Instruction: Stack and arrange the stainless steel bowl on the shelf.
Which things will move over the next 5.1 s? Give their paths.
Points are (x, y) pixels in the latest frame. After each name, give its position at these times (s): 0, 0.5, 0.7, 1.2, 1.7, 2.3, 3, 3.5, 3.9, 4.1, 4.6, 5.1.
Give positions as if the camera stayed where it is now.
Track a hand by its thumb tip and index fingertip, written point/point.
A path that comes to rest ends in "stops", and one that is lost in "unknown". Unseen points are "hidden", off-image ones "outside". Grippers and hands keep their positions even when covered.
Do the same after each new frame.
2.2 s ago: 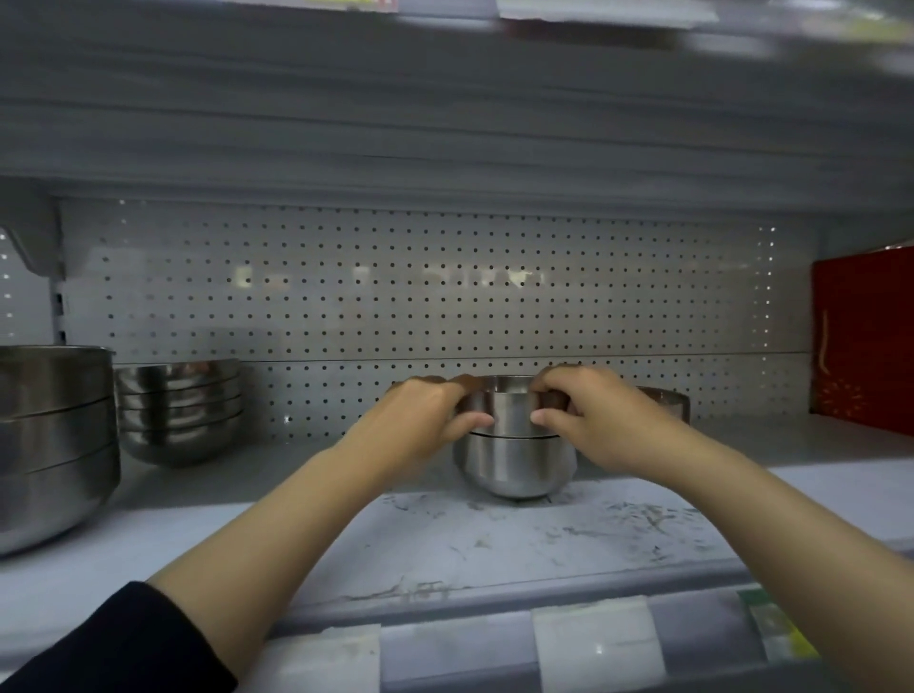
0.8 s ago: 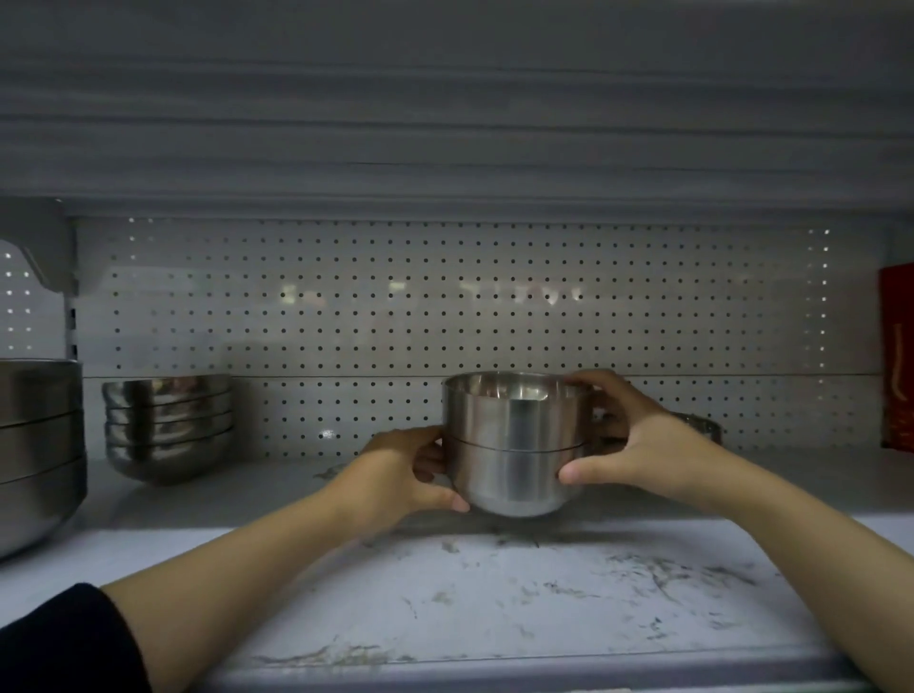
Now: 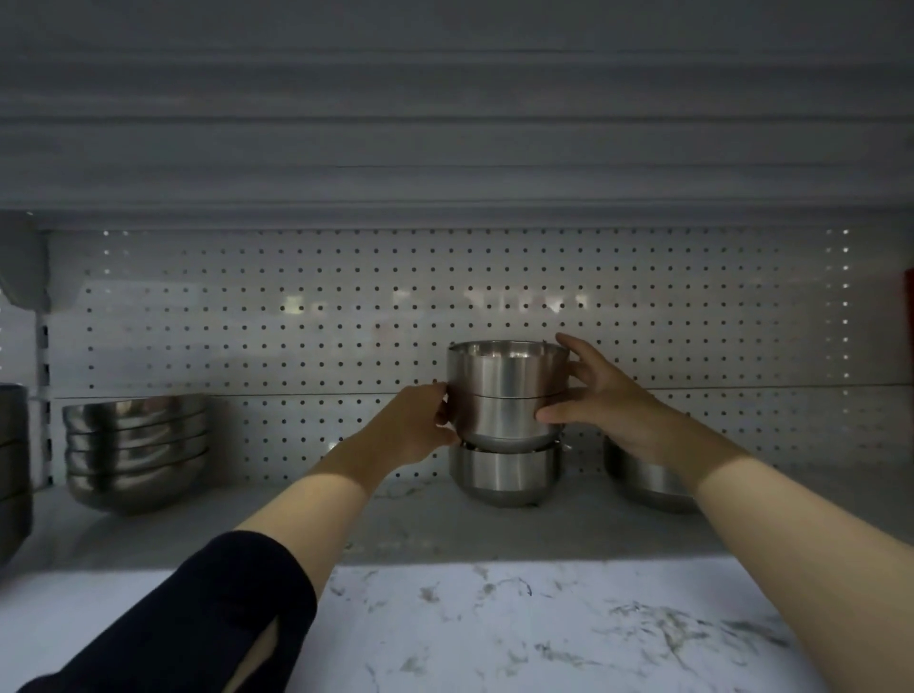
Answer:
pair of nested steel bowls: (507, 396) (506, 411) (506, 412) (506, 412) (504, 411) (522, 359) (669, 349) (670, 374) (667, 374) (667, 375) (669, 376) (669, 367)
large steel bowl: (506, 474) (506, 474) (506, 474) (507, 476) (505, 477) (523, 428) (666, 419) (671, 436) (667, 435) (666, 435) (668, 437) (675, 428)
large steel bowl: (650, 479) (650, 479) (650, 479) (650, 479) (650, 479) (650, 479) (650, 479) (650, 479) (650, 479) (650, 479) (687, 470) (771, 471)
left hand: (457, 437)/(457, 405) (421, 452)/(456, 402) (438, 478)/(462, 422) (456, 482)/(453, 432) (461, 490)/(460, 447) (464, 429)/(478, 396) (595, 414)/(600, 383) (590, 433)/(603, 411) (594, 452)/(610, 420) (592, 472)/(611, 434) (628, 497)/(620, 445) (655, 493)/(645, 454)
right hand: (535, 423)/(548, 338) (530, 435)/(551, 357) (527, 442)/(540, 378) (524, 454)/(559, 361) (526, 452)/(560, 361) (547, 407)/(579, 305) (703, 399)/(730, 297) (696, 416)/(725, 330) (696, 418)/(727, 344) (703, 425)/(737, 343) (703, 451)/(713, 385) (711, 439)/(710, 376)

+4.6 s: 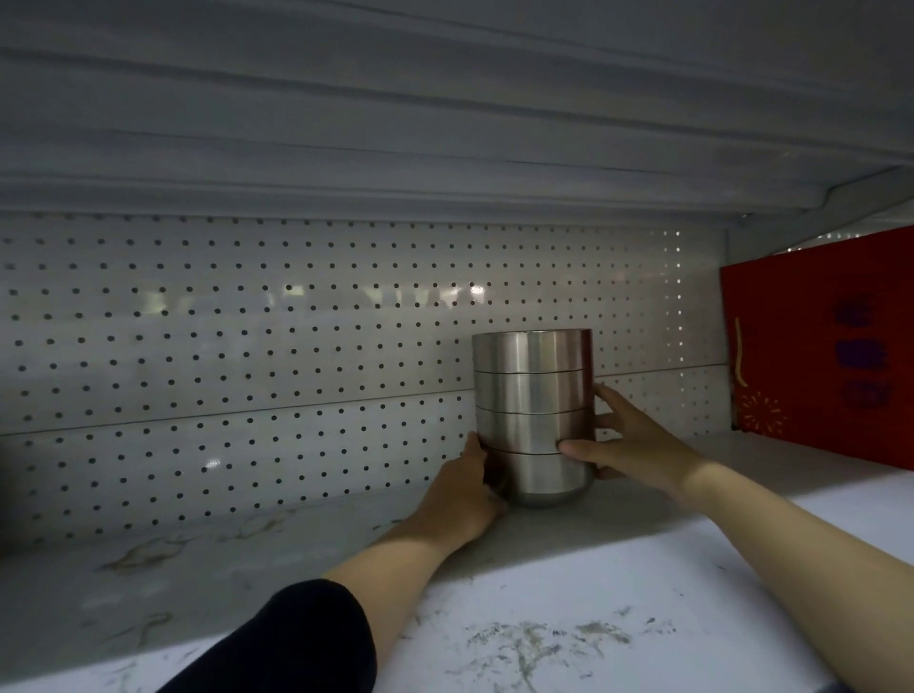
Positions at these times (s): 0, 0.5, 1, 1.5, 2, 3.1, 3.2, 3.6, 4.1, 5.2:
pair of nested steel bowls: (534, 373) (537, 364) (645, 342) (646, 358) (646, 358) hidden hidden hidden hidden hidden
large steel bowl: (536, 433) (552, 423) (663, 392) (665, 407) (667, 406) hidden hidden hidden hidden hidden
large steel bowl: (538, 477) (605, 466) (720, 426) (717, 437) (712, 436) hidden hidden hidden hidden hidden
left hand: (501, 498)/(494, 444) (525, 491)/(516, 452) (622, 450)/(608, 415) (627, 460)/(611, 430) (621, 465)/(613, 429) unknown
right hand: (562, 447)/(573, 379) (570, 434)/(572, 370) (680, 406)/(668, 355) (678, 418)/(665, 366) (675, 417)/(670, 361) outside outside outside outside outside

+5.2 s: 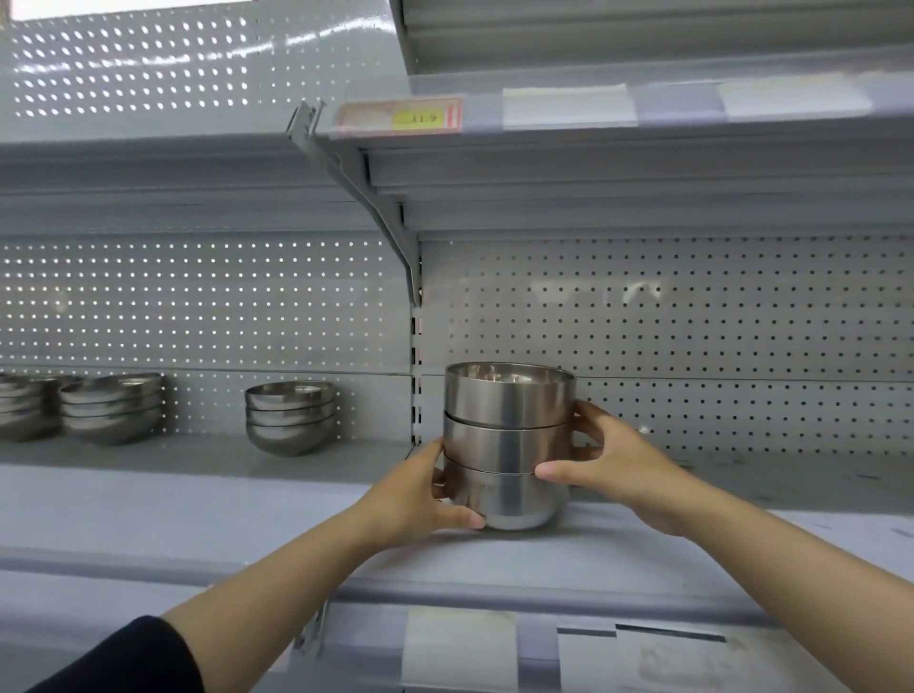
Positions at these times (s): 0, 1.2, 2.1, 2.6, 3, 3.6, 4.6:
stack of three large steel bowls: (508, 446) outside outside outside outside hidden hidden
left hand: (484, 525)/(472, 454) outside outside outside outside/(912, 427) (568, 458)/(566, 434) outside
right hand: (533, 472)/(542, 409) outside outside outside outside (637, 470)/(637, 454) outside

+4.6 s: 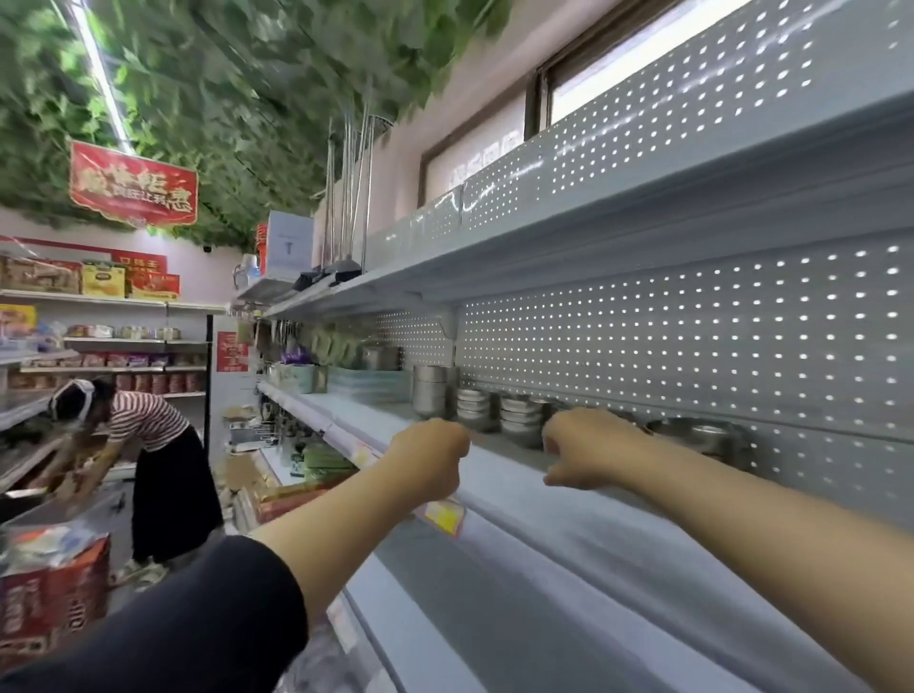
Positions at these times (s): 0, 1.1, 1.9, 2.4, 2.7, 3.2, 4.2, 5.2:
stack of three large steel bowls: (433, 391) (433, 391) (434, 393) (436, 394) (437, 394) (427, 376) (517, 416) hidden
left hand: (444, 460)/(464, 449) (369, 397)/(383, 394) (419, 418)/(423, 407) (421, 419)/(419, 405) (421, 419)/(420, 405) (408, 400)/(411, 387) (454, 460)/(467, 433) unknown
right hand: (549, 471)/(566, 462) (409, 406)/(419, 402) (422, 393)/(429, 383) (423, 396)/(434, 384) (422, 395)/(435, 382) (404, 381)/(419, 362) (434, 412)/(476, 384) unknown

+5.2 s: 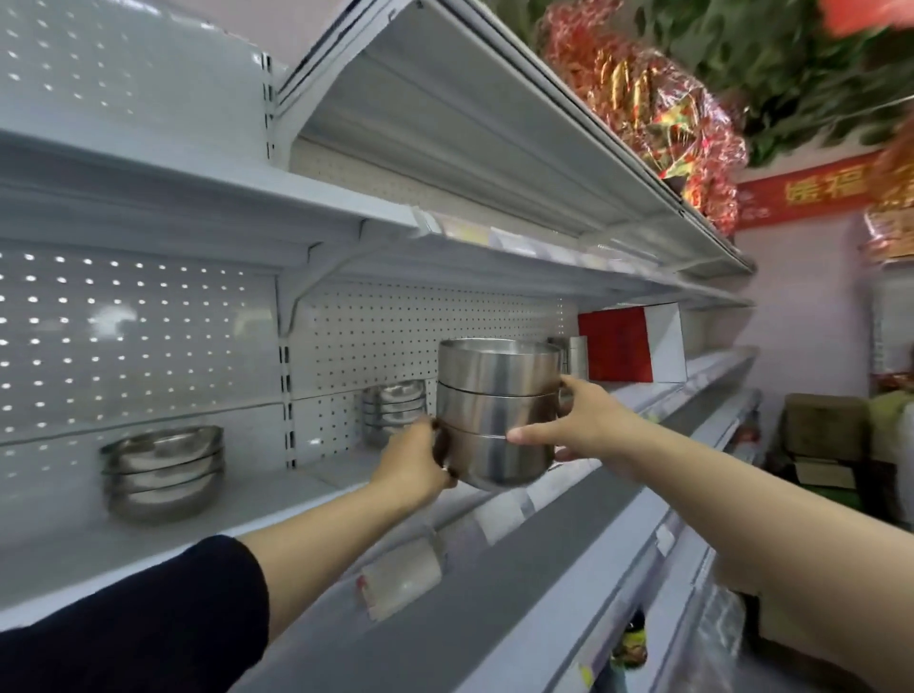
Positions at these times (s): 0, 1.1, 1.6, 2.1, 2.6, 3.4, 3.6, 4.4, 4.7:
stack of three large steel bowls: (497, 413) (510, 376) (498, 386) (496, 389) (508, 383) stops
left hand: (458, 480)/(447, 432) (511, 392)/(500, 381) (510, 401)/(498, 391) (507, 402)/(495, 393) (502, 406)/(492, 397) (365, 443)/(358, 421) (384, 437)/(377, 430) (397, 446)/(379, 433) (397, 443)/(379, 432)
right hand: (503, 434)/(526, 385) (538, 373)/(538, 356) (535, 381)/(528, 365) (534, 384)/(525, 368) (522, 367)/(525, 343) (428, 405)/(421, 373) (431, 424)/(418, 378) (418, 424)/(417, 389) (416, 425)/(415, 392)

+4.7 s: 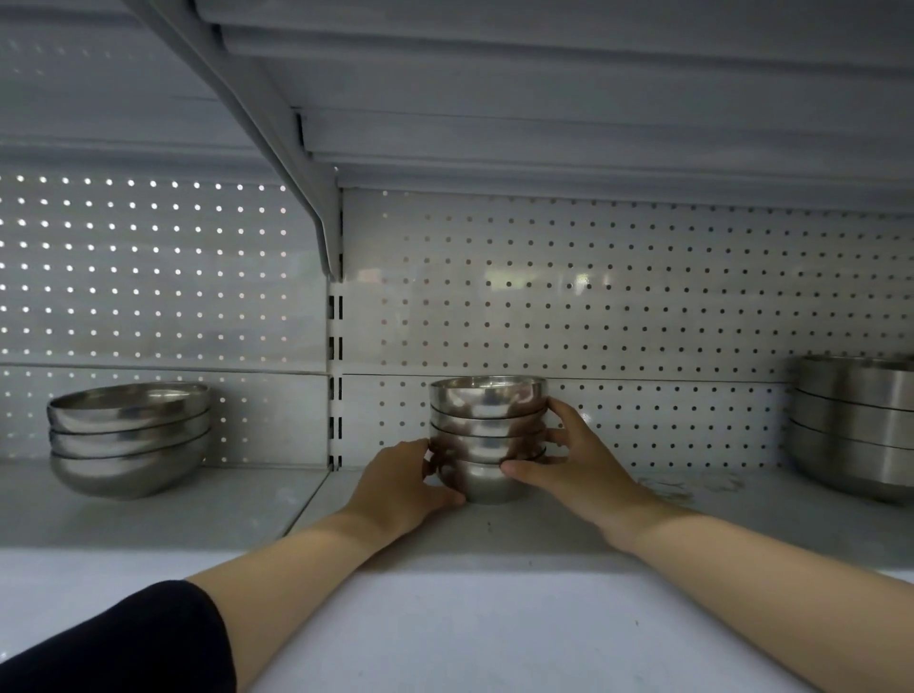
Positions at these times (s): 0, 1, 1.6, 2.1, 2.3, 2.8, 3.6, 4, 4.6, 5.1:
stack of four small steel bowls: (488, 436) (643, 406) (702, 422) (706, 432) (701, 436) (706, 437) hidden hidden hidden hidden
stack of three small steel bowls: (130, 439) (130, 439) (130, 439) (130, 439) (130, 439) (130, 439) (130, 439) (138, 437) (146, 437) (135, 417)
left hand: (466, 489)/(450, 457) (650, 463)/(631, 442) (717, 475)/(688, 450) (717, 481)/(693, 464) (713, 484)/(690, 465) (689, 492)/(648, 434) (11, 450)/(22, 401) (82, 482)/(90, 453) (97, 478)/(95, 465) (99, 466)/(75, 458)
right hand: (501, 468)/(525, 402) (696, 435)/(710, 363) (769, 450)/(774, 387) (768, 461)/(781, 394) (762, 467)/(783, 400) (766, 455)/(788, 401) (129, 441)/(167, 355) (86, 442)/(180, 364) (104, 457)/(175, 387) (106, 437)/(169, 369)

